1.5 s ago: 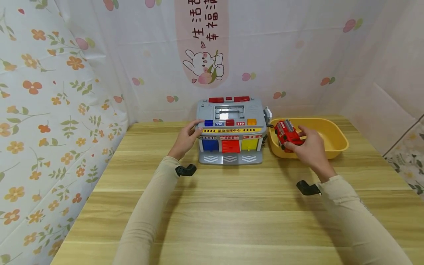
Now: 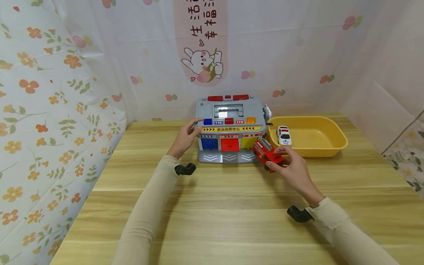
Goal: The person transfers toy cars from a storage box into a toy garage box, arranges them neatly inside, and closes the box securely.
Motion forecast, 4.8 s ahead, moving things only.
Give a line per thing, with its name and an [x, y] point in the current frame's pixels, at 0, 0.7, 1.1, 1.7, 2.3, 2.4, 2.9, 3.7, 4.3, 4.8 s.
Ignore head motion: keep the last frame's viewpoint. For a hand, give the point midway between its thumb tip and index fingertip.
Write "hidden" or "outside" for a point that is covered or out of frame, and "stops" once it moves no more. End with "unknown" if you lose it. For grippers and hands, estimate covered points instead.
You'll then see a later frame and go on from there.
red toy fire truck: [267, 154] [249, 157] [239, 160] [233, 159] [230, 159] [230, 158] [229, 156] [229, 154] hidden hidden
right hand: [274, 159] [252, 161] [245, 164] [237, 162] [236, 162] [237, 161] [237, 162] [236, 163] [233, 168] [238, 167]

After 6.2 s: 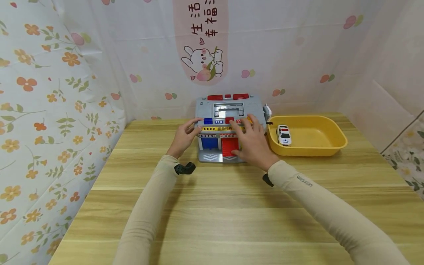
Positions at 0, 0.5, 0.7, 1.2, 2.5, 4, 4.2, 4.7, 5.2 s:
right hand: [233, 138] [230, 135] [229, 133] [228, 129] [233, 134] [289, 124] [289, 127] [288, 135] [288, 136]

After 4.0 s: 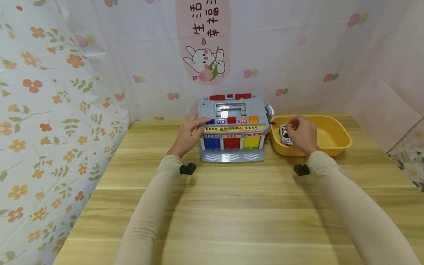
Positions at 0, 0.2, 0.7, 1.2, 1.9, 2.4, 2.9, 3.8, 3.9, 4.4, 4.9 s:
white toy police car: [286, 135] [286, 134] [286, 133] [286, 133] [287, 133] [286, 132] [287, 131] [287, 128] stops
right hand: [292, 124] [292, 127] [291, 135] [291, 136] [292, 140] [292, 134] [289, 127] stops

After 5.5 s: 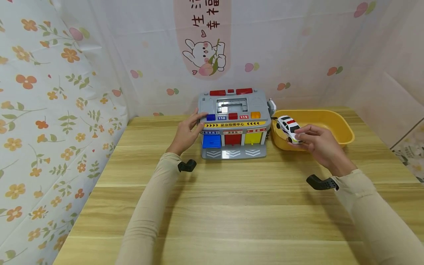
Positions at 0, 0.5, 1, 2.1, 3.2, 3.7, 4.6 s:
white toy police car: [290, 129] [285, 137] [278, 144] [255, 154] [229, 160] [223, 159] [215, 154]
right hand: [297, 134] [294, 143] [287, 149] [264, 160] [237, 162] [231, 163] [219, 158]

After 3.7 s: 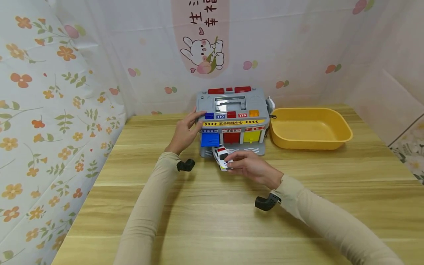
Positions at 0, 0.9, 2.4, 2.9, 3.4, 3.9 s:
white toy police car: [222, 158] [214, 153] hidden hidden hidden hidden
right hand: [229, 162] [218, 157] [215, 152] [214, 153] [214, 154] [221, 149]

